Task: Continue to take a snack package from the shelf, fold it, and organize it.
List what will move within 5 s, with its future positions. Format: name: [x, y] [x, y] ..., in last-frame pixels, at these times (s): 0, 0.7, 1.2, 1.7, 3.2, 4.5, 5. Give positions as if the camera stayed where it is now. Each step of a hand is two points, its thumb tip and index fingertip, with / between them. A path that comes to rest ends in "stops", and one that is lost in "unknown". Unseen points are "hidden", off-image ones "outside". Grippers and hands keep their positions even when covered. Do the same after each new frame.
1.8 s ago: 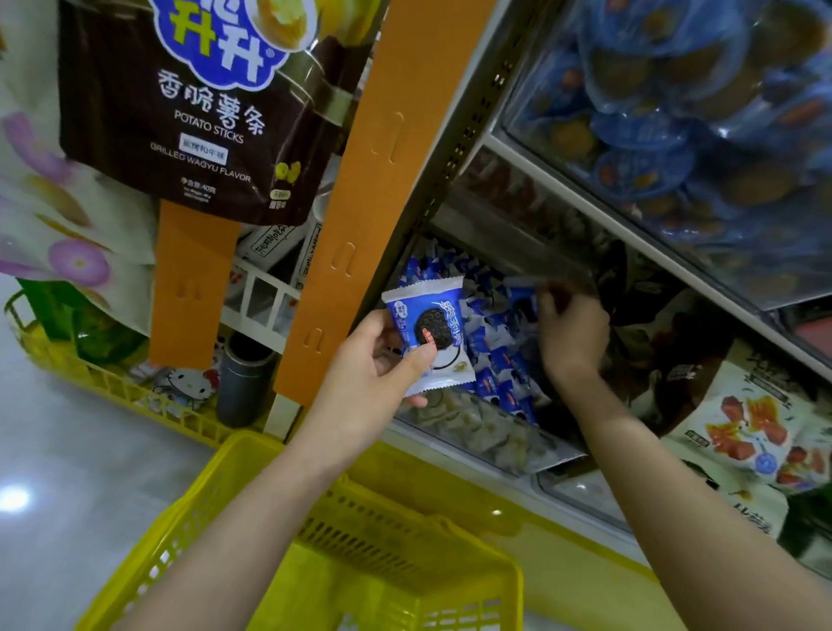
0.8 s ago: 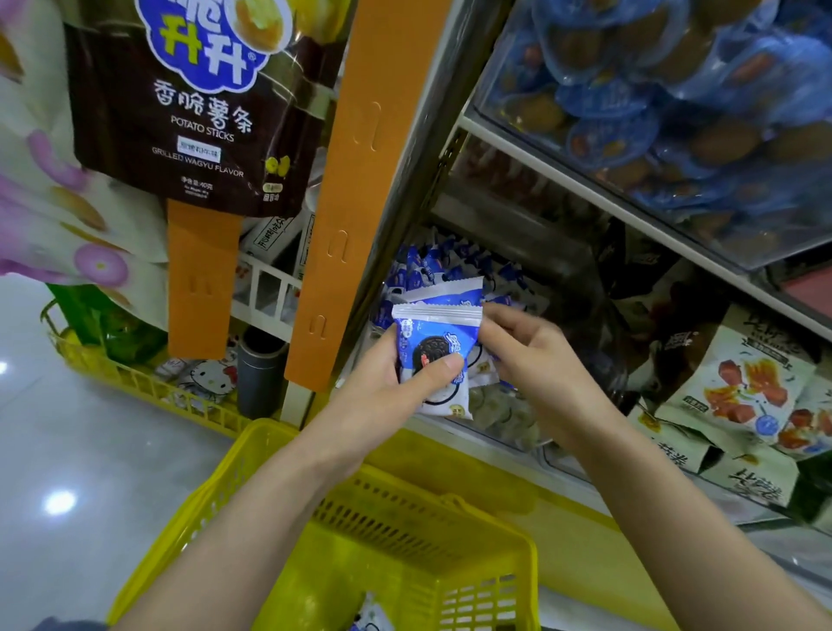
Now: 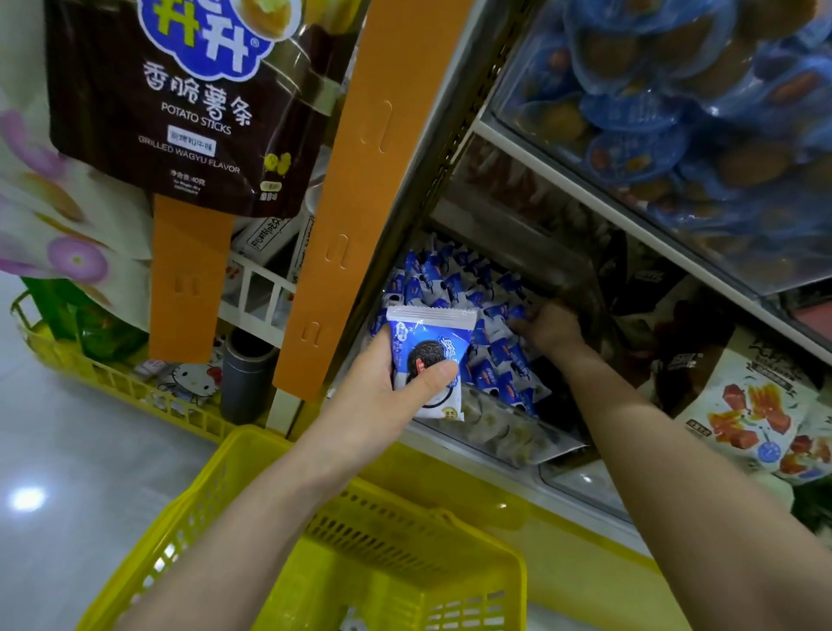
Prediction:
blue and white cookie packet: [429, 362] [433, 372] [444, 436] [449, 503] [436, 508] [445, 493] [436, 500]
left hand: [453, 360]/[449, 319] [444, 359]/[453, 332] [453, 410]/[458, 397] [455, 445]/[462, 467] [450, 462]/[454, 472] [432, 493]/[426, 455] [418, 492]/[441, 462]
right hand: [510, 318]/[523, 327] [517, 288]/[508, 289] [447, 393]/[453, 399] [454, 459]/[455, 461] [451, 471]/[455, 476] [457, 477]/[427, 471] [435, 486]/[439, 481]

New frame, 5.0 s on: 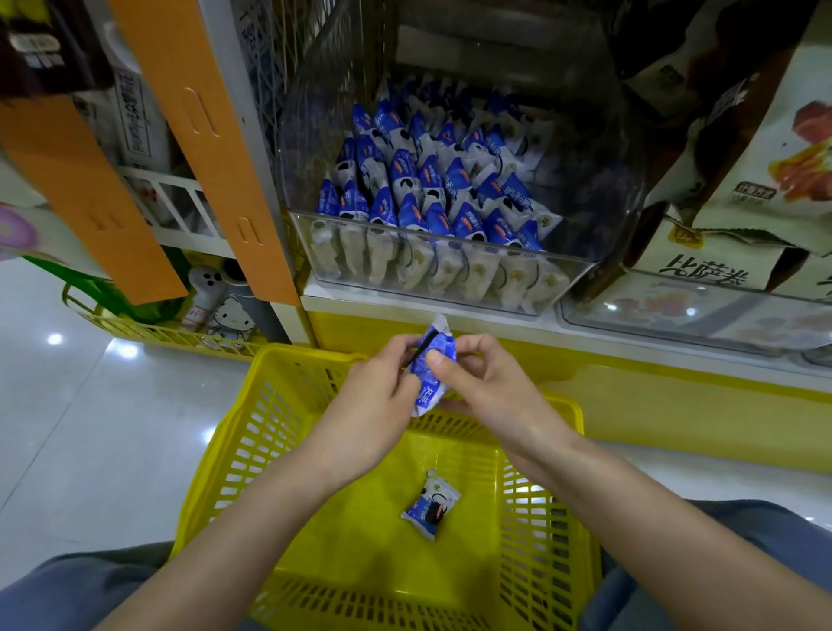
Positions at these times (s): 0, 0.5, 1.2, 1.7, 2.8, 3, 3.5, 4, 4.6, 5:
blue and white cookie packet: [433, 366] [419, 386] [423, 333] [446, 308] [430, 343] [430, 346] [425, 324] [484, 177] [524, 137] [511, 139]
left hand: [413, 363]/[434, 329] [408, 343]/[405, 362] [405, 319]/[426, 311] [407, 306]/[397, 281] [426, 290]/[417, 287] [415, 292]/[412, 299] [414, 266]/[422, 273] [409, 200]/[413, 163] [393, 215]/[389, 235] [385, 214]/[387, 228]
right hand: [425, 353]/[434, 348] [404, 374]/[416, 354] [418, 353]/[421, 324] [458, 328]/[469, 290] [421, 311]/[384, 361] [410, 317]/[380, 358] [409, 318]/[394, 283] [480, 193]/[491, 152] [539, 145]/[542, 136] [508, 133]/[515, 153]

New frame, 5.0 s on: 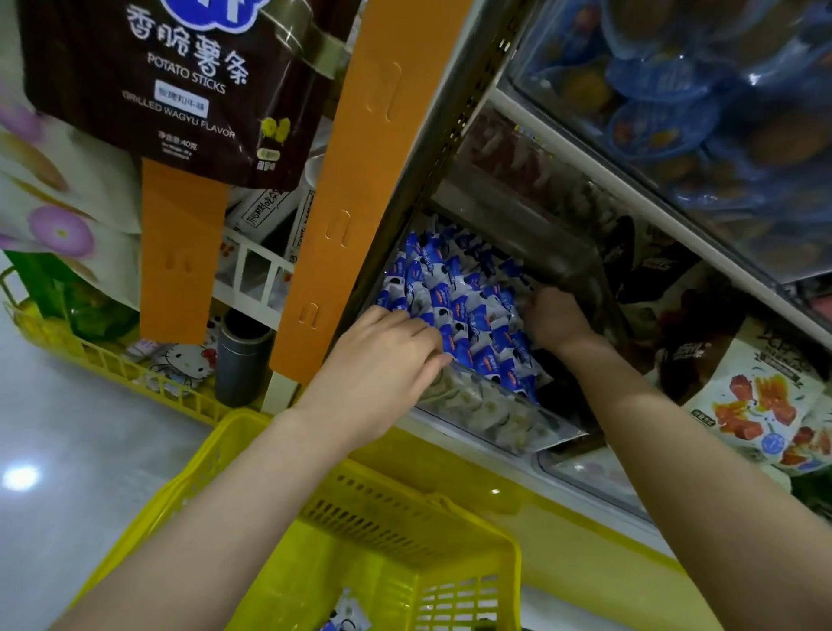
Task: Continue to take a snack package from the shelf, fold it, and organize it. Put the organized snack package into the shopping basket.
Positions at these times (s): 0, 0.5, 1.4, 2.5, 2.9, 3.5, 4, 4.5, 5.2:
blue and white cookie packet: hidden hidden hidden [471, 438] [463, 434] [475, 501] [471, 564] [407, 576] [320, 599]
left hand: [452, 350]/[438, 354] [447, 349]/[431, 359] [449, 349]/[436, 364] [484, 442]/[470, 395] [443, 405]/[443, 397] [467, 465]/[472, 471] [459, 526]/[451, 521] [409, 590]/[399, 571] [309, 598]/[299, 581]
right hand: [521, 299]/[522, 313] [428, 217]/[430, 232] [449, 207]/[449, 216] [504, 403]/[494, 418] [449, 475]/[448, 449] [485, 458]/[465, 460] [486, 515]/[483, 532] [507, 570]/[513, 556] [516, 580]/[512, 556]

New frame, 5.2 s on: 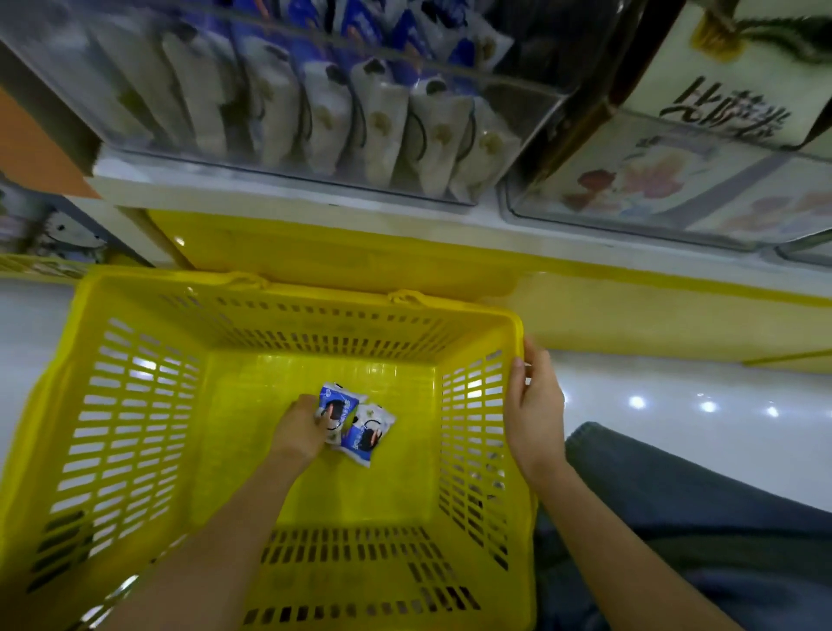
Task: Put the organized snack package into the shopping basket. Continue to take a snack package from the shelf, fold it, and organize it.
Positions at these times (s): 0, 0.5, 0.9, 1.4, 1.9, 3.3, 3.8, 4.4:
blue and white cookie packet: hidden hidden hidden outside outside [291, 168] [266, 200] [309, 182]
left hand: [323, 415]/[312, 403] [363, 243]/[362, 215] [136, 21]/[145, 1] outside/[153, 54] outside [161, 99]/[200, 111] [230, 132]/[241, 90] [289, 197]/[284, 102]
right hand: [518, 356]/[514, 333] [459, 304]/[453, 280] outside outside outside [258, 186]/[274, 127] [284, 154]/[270, 98] [279, 159]/[291, 157]

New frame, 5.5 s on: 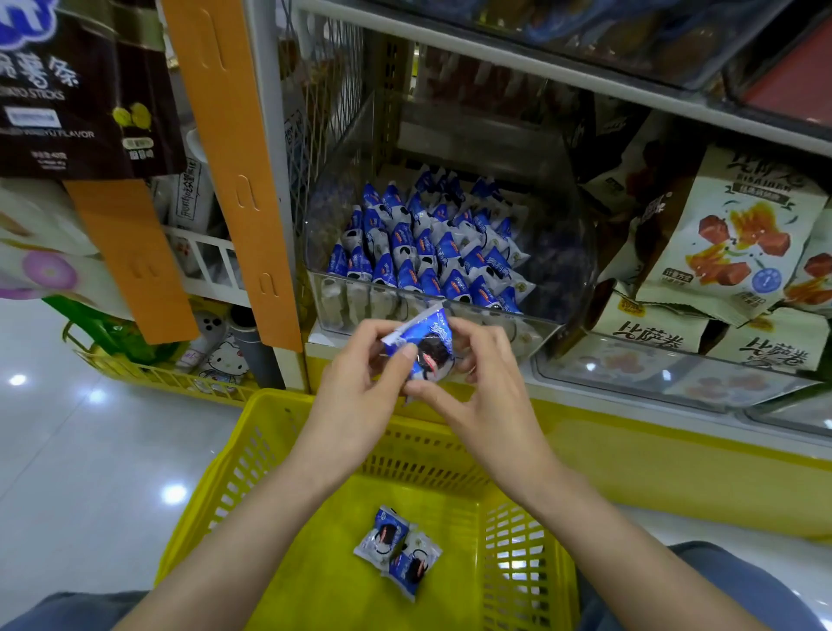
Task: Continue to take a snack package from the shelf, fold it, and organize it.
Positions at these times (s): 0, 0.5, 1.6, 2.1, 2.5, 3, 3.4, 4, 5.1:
blue and white cookie packet: [422, 349] [410, 340] [396, 171] [391, 179] [396, 179] hidden hidden hidden hidden
blue and white cookie packet: hidden hidden hidden hidden hidden [427, 150] [412, 269] [436, 372] [432, 377]
left hand: [414, 342]/[421, 329] [377, 302]/[409, 311] [381, 281]/[381, 299] [382, 281]/[384, 297] [382, 280]/[387, 295] [386, 285]/[389, 295] [381, 241]/[382, 221] [440, 332]/[448, 337] [424, 324]/[429, 340]
right hand: [404, 382]/[431, 319] [416, 367]/[416, 332] [392, 174]/[402, 172] [393, 169]/[397, 192] [412, 164]/[426, 179] [433, 116]/[434, 113] [428, 228]/[422, 227] [451, 320]/[444, 328] [445, 332]/[443, 343]

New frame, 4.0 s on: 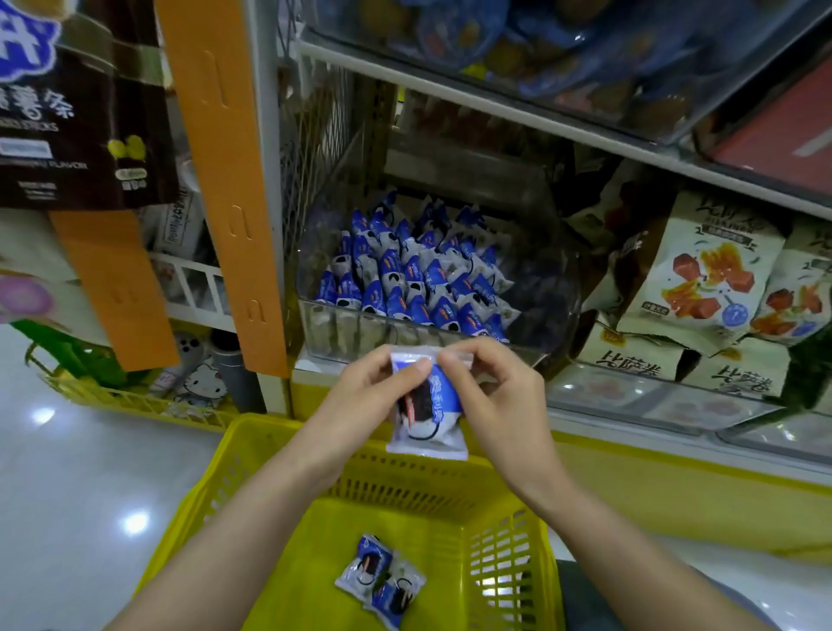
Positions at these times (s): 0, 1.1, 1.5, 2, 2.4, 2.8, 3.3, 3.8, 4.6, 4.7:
blue and white cookie packet: [428, 402] [423, 407] [430, 410] [419, 352] [423, 360] [422, 389] [414, 395] [404, 376] [431, 402] [437, 396]
left hand: [431, 362]/[439, 366] [415, 354]/[421, 370] [430, 352]/[432, 370] [376, 321]/[391, 334] [403, 336]/[412, 345] [415, 370]/[422, 367] [425, 365]/[428, 362] [393, 336]/[425, 335] [408, 378]/[437, 339] [412, 378]/[438, 358]
right hand: [442, 351]/[435, 358] [437, 362]/[435, 374] [438, 362]/[432, 363] [440, 381]/[447, 336] [430, 370]/[424, 359] [448, 355]/[451, 366] [413, 388]/[413, 348] [386, 412]/[420, 327] [438, 361]/[414, 389] [451, 355]/[417, 372]

